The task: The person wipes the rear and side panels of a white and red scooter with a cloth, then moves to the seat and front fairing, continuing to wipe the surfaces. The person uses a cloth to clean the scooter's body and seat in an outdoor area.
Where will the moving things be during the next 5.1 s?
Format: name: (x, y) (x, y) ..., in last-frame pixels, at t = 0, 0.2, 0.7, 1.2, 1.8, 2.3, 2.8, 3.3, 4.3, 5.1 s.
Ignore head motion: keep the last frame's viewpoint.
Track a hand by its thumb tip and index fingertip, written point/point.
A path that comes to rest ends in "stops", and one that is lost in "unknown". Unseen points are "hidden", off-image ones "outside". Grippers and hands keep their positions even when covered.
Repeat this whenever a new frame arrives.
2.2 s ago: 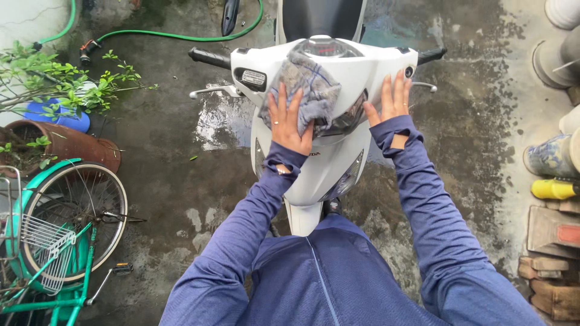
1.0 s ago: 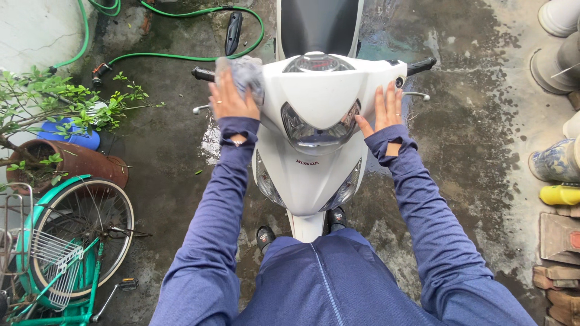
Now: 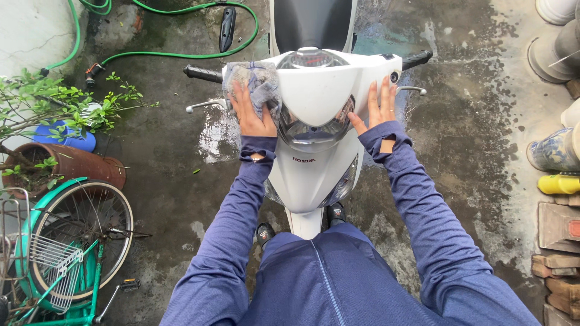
grey checked cloth: (252, 85) (264, 102) (277, 106) (295, 110) (306, 120) (309, 118) (309, 125) (309, 126) (324, 129) (358, 93)
left hand: (263, 104)/(245, 83) (280, 123)/(261, 98) (291, 132)/(274, 109) (314, 141)/(295, 111) (290, 138)/(288, 109) (292, 131)/(291, 104) (283, 129)/(282, 100) stops
right hand: (348, 116)/(372, 83) (348, 115)/(373, 82) (348, 114)/(373, 82) (361, 128)/(362, 110) (302, 141)/(318, 112) (317, 124)/(320, 97) (308, 145)/(303, 127) (306, 144)/(305, 125) (326, 139)/(333, 122) (360, 98)/(367, 78)

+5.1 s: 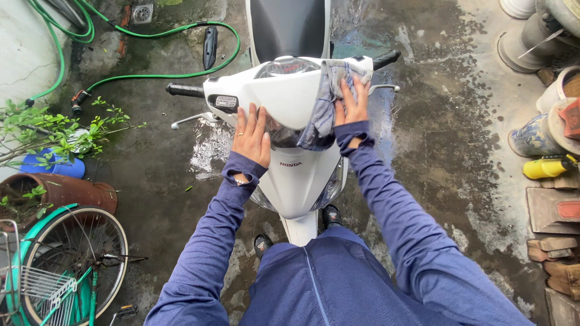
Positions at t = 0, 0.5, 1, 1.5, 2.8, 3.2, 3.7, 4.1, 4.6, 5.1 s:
grey checked cloth: (335, 94) (349, 87) (346, 89) (342, 88) (284, 116) (293, 115) (288, 109) (283, 108) (282, 107) (295, 113)
left hand: (267, 135)/(265, 108) (266, 135)/(265, 108) (265, 135)/(264, 109) (266, 135)/(265, 109) (266, 135)/(265, 110) (262, 136)/(256, 108) (252, 128)/(250, 103) stops
right hand: (338, 99)/(342, 79) (352, 85)/(356, 67) (350, 86)/(352, 67) (347, 87)/(346, 69) (292, 128)/(282, 112) (296, 123)/(291, 104) (291, 120)/(284, 100) (280, 123)/(277, 98) (285, 121)/(273, 100) (296, 119)/(291, 100)

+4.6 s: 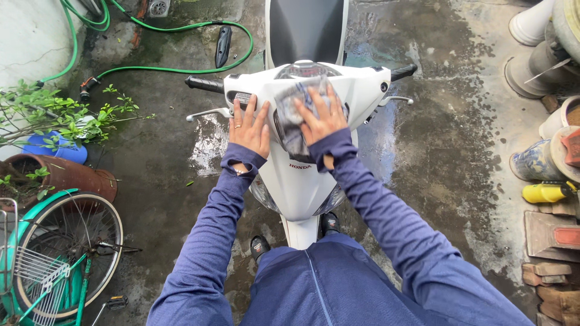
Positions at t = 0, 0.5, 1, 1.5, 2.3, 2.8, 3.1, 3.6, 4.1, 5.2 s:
grey checked cloth: (302, 109) (314, 116) (320, 118) (330, 121) (364, 94) (357, 101) (329, 138) (318, 139) (310, 151) (306, 192)
left hand: (266, 128)/(269, 102) (270, 128)/(272, 101) (282, 127)/(283, 102) (284, 129)/(283, 102) (284, 130)/(284, 104) (285, 130)/(284, 103) (283, 129)/(283, 103) (284, 130)/(284, 104) (269, 142)/(270, 120) (293, 203)/(286, 182)
right hand: (303, 123)/(295, 101) (314, 122)/(312, 103) (322, 123)/(324, 103) (338, 120)/(344, 99) (369, 86)/(374, 72) (362, 97)/(367, 82) (337, 138)/(347, 120) (317, 148)/(325, 128) (317, 165)/(304, 150) (304, 201)/(304, 188)

